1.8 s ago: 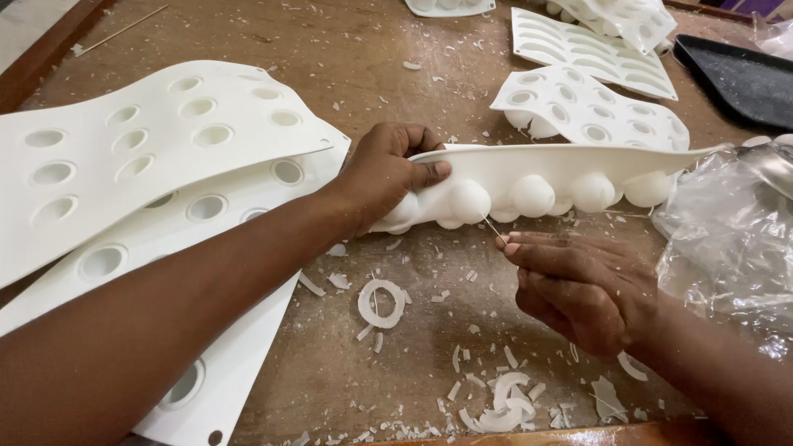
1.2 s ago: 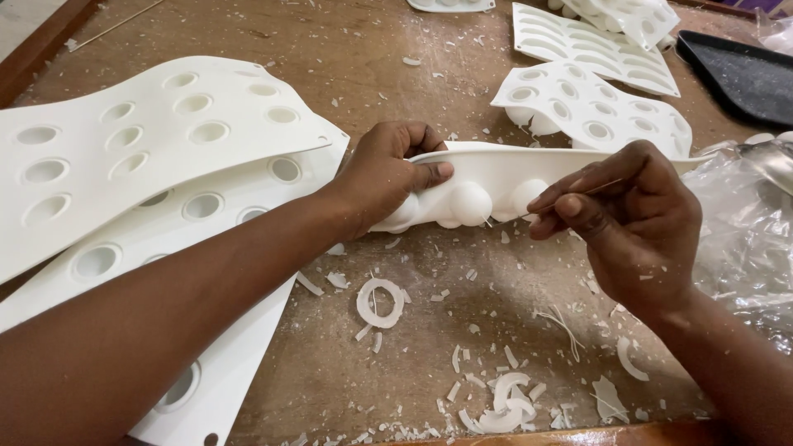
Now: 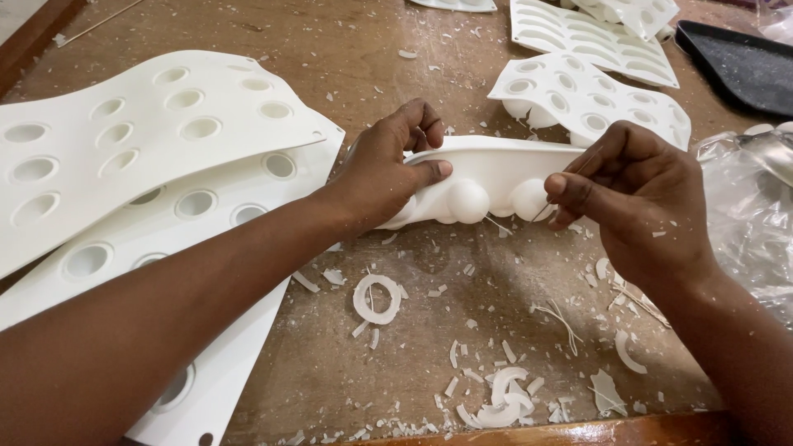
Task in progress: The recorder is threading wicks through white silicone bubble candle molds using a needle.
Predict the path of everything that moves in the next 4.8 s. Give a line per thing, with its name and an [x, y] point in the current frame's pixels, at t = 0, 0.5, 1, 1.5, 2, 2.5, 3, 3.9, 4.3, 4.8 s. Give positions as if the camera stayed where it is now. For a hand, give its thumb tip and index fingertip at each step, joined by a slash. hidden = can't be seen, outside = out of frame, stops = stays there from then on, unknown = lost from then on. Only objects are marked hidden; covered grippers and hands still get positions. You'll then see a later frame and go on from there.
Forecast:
white silicone bubble mold: [520, 176] [533, 178] [527, 217] [526, 220] [509, 216] [505, 216] [511, 215] [507, 217] [512, 219] [517, 221]
long metal needle: [543, 211] hidden hidden hidden [471, 254] [465, 239] [470, 252] [459, 259] [474, 265] [533, 211]
white cotton wick: [498, 224] [484, 234] [451, 279] hidden hidden hidden hidden hidden hidden hidden
left hand: [450, 167]/[435, 147] [452, 167]/[436, 150] [456, 248]/[445, 233] [443, 290]/[415, 296] [420, 314]/[405, 311] [427, 296]/[402, 300] [421, 309]/[406, 308] [439, 300]/[415, 296] [432, 304]/[408, 310] [454, 290]/[438, 295]
right hand: [561, 182]/[574, 175] [656, 119]/[647, 126] [565, 208]/[556, 197] [499, 278]/[488, 260] [478, 266]/[483, 255] [465, 252]/[476, 243] [474, 259]/[471, 250] [481, 247]/[480, 250] [475, 258]/[489, 244] [525, 227]/[519, 213]

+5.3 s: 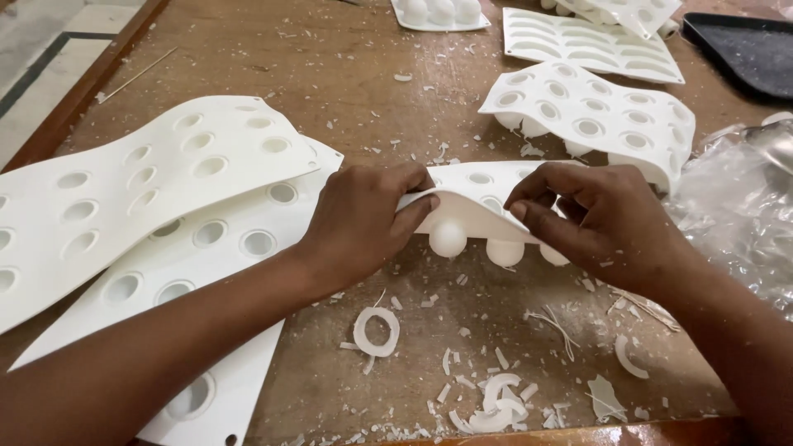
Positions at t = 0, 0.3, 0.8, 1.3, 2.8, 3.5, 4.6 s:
white silicone bubble mold: [496, 208] [508, 197] [496, 195] [497, 193] [492, 221] stops
long metal needle: [515, 216] [525, 219] [497, 253] [522, 235] hidden [496, 241] [461, 229]
left hand: [435, 199]/[423, 191] [432, 188]/[425, 192] [430, 183]/[430, 192] [428, 180]/[427, 190] [410, 321]/[425, 290] [408, 325]/[419, 301] [431, 271]/[431, 268]
right hand: [522, 211]/[521, 208] [497, 236]/[487, 209] [474, 238]/[470, 224] [495, 231]/[500, 217] [539, 222]/[523, 200] [539, 257]/[514, 235] [573, 255]/[562, 237]

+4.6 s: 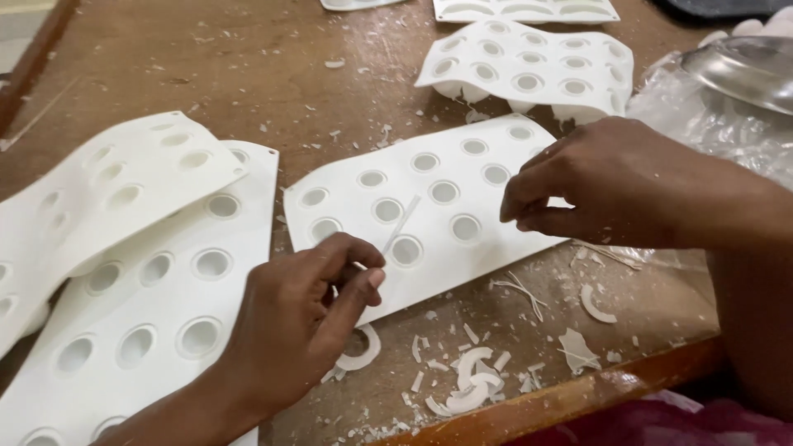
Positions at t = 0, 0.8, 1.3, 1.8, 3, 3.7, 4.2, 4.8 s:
long metal needle: [400, 227] [412, 265] [378, 232] [388, 250] [391, 229] [364, 247] [408, 287] [409, 288]
white cotton wick: hidden [535, 300] [450, 295] [418, 328] [411, 309] [437, 266] [435, 258] [428, 250]
left hand: [375, 276]/[377, 272] [382, 301]/[383, 285] [375, 300]/[393, 280] [404, 325]/[396, 292] [404, 301]/[396, 285] [397, 296]/[362, 235] [419, 325]/[401, 272] [414, 327]/[397, 274]
right hand: [520, 232]/[509, 216] [510, 275]/[543, 272] [449, 280]/[451, 280] [414, 297]/[420, 314] [425, 307]/[411, 303] [440, 244]/[425, 241] [441, 245]/[435, 244] [441, 247]/[443, 254]

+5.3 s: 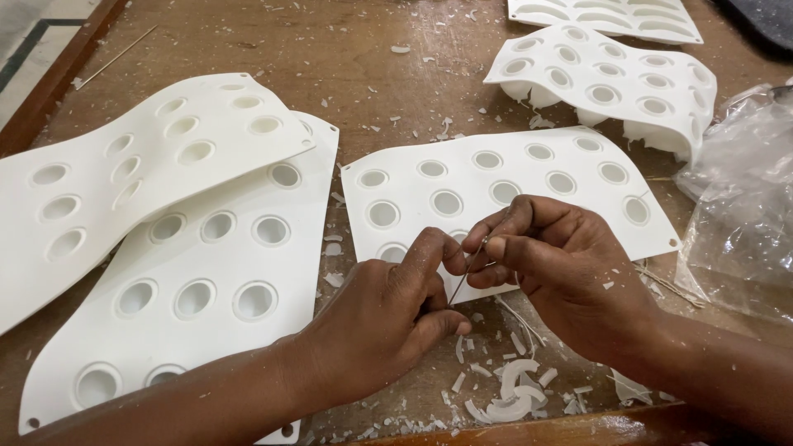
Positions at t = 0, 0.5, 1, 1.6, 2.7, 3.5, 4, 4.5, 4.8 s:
long metal needle: [463, 278] [462, 278] [462, 278] [461, 278] [461, 270] [465, 289] [467, 300] [409, 284] [420, 261]
white cotton wick: [487, 242] [485, 242] [485, 242] [479, 243] [469, 258] [452, 278] [459, 270] [480, 269] [477, 284]
left hand: [463, 320]/[450, 262] [460, 320]/[449, 265] [463, 317]/[449, 265] [461, 319]/[447, 263] [463, 287]/[442, 260] [454, 290]/[431, 268] [457, 277]/[445, 255] [416, 232]/[425, 240] [448, 266]/[456, 253]
right hand: [497, 242]/[496, 250] [499, 242]/[495, 249] [499, 242]/[494, 247] [498, 243]/[478, 246] [490, 253]/[466, 253] [467, 290]/[452, 288] [467, 284]/[452, 283] [485, 254]/[471, 256] [480, 269]/[473, 277]

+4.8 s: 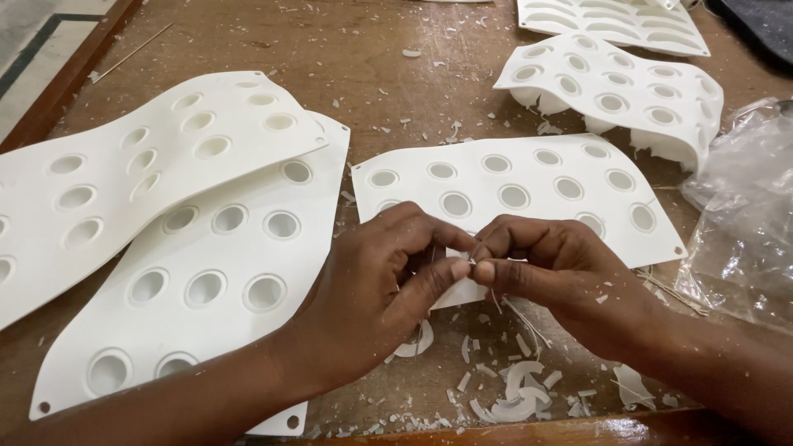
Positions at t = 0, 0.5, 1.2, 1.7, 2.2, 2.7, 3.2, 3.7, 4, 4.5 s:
white cotton wick: [488, 285] [457, 253] [471, 264] [473, 266] [480, 249] [486, 233] [468, 307] [488, 306] [470, 271] hidden
left hand: [461, 265]/[469, 253] [459, 261]/[439, 267] [458, 256]/[440, 269] [467, 274]/[458, 270] [452, 260]/[440, 263] [471, 292]/[463, 285] [462, 260]/[457, 260] [473, 271]/[467, 262] [398, 237]/[443, 217] [416, 262]/[452, 224]
right hand: [491, 270]/[484, 278] [508, 260]/[489, 252] [492, 268]/[482, 279] [489, 272]/[480, 279] [559, 185]/[560, 174] [505, 250]/[499, 262] [488, 288]/[485, 294] [492, 275]/[475, 283] [494, 277]/[474, 275] [459, 296]/[455, 294]

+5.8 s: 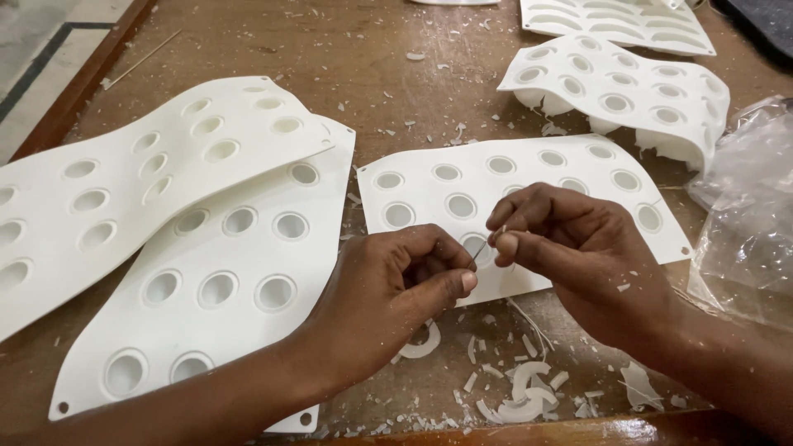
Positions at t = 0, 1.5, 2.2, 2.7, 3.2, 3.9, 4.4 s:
long metal needle: [481, 250] [491, 266] [492, 272] [488, 268] [484, 270] [475, 294] [469, 309]
white cotton wick: [503, 232] [496, 261] [497, 267] [494, 261] [489, 268] [483, 268] [479, 268]
left hand: [471, 277]/[468, 284] [476, 290]/[481, 284] [479, 293]/[483, 284] [475, 295]/[481, 284] [483, 282]/[484, 258] [467, 281]/[457, 269] [457, 256]/[452, 232]
right hand: [511, 245]/[508, 246] [506, 274]/[505, 274] [507, 283]/[503, 281] [502, 275]/[497, 271] [492, 286]/[489, 283] [482, 292]/[471, 288] [494, 286]/[481, 279]

